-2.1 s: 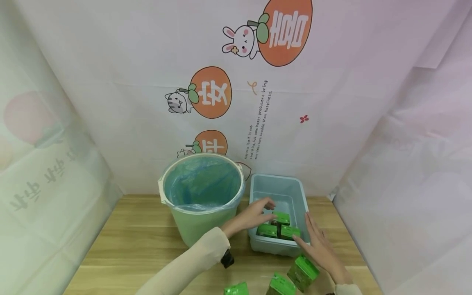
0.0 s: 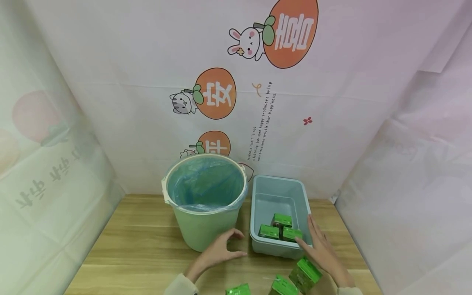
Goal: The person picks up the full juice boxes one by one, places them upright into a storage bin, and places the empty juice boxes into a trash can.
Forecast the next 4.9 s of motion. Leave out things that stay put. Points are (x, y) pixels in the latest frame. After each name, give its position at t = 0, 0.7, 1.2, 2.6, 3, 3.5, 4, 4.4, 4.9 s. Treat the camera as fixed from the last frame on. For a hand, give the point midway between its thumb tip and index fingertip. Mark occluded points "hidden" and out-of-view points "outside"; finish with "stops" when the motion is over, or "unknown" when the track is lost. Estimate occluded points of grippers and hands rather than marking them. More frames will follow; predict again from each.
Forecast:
green and orange juice box: (238, 291) (238, 291) (238, 291) (239, 290) (241, 284) (255, 239) (269, 211) (274, 206) (273, 204)
left hand: (249, 245) (253, 272) (254, 285) (248, 294) (252, 282) (265, 234) (280, 204) (286, 200) (285, 198)

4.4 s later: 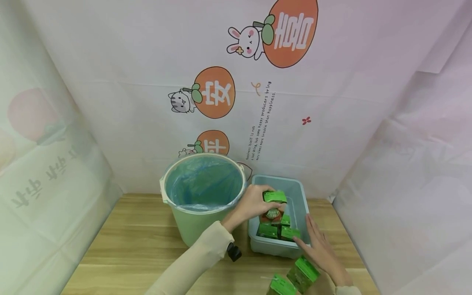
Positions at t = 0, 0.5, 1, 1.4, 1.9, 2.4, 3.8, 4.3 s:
green and orange juice box: (273, 206) (272, 204) (269, 205) (266, 205) (266, 214) (268, 218) stops
left hand: (284, 200) (284, 198) (281, 200) (277, 201) (273, 214) (267, 215) (277, 212) (287, 203)

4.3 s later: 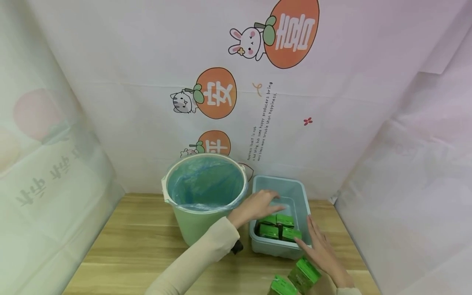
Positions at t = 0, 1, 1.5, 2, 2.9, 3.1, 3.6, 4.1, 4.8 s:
left hand: (288, 203) (234, 188) (197, 187) (188, 191) stops

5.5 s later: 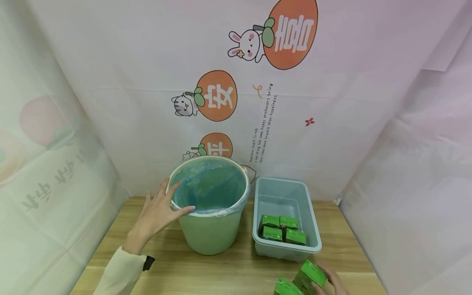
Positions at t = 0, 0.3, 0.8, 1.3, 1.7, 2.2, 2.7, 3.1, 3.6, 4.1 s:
green juice box: (309, 278) (309, 278) (308, 276) (309, 258) (291, 229) (261, 194) (228, 172) (219, 207) stops
right hand: (320, 273) (320, 273) (320, 271) (321, 246) (304, 215) (270, 177) (237, 156) (233, 156) (247, 168) (266, 201)

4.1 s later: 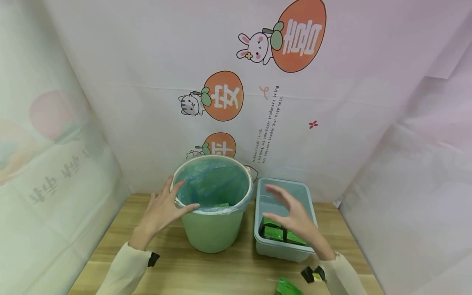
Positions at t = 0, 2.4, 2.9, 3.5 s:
green juice box with straw: (288, 288) (286, 284) (280, 244) (254, 192)
right hand: (270, 201) (290, 275) (286, 230) (260, 177)

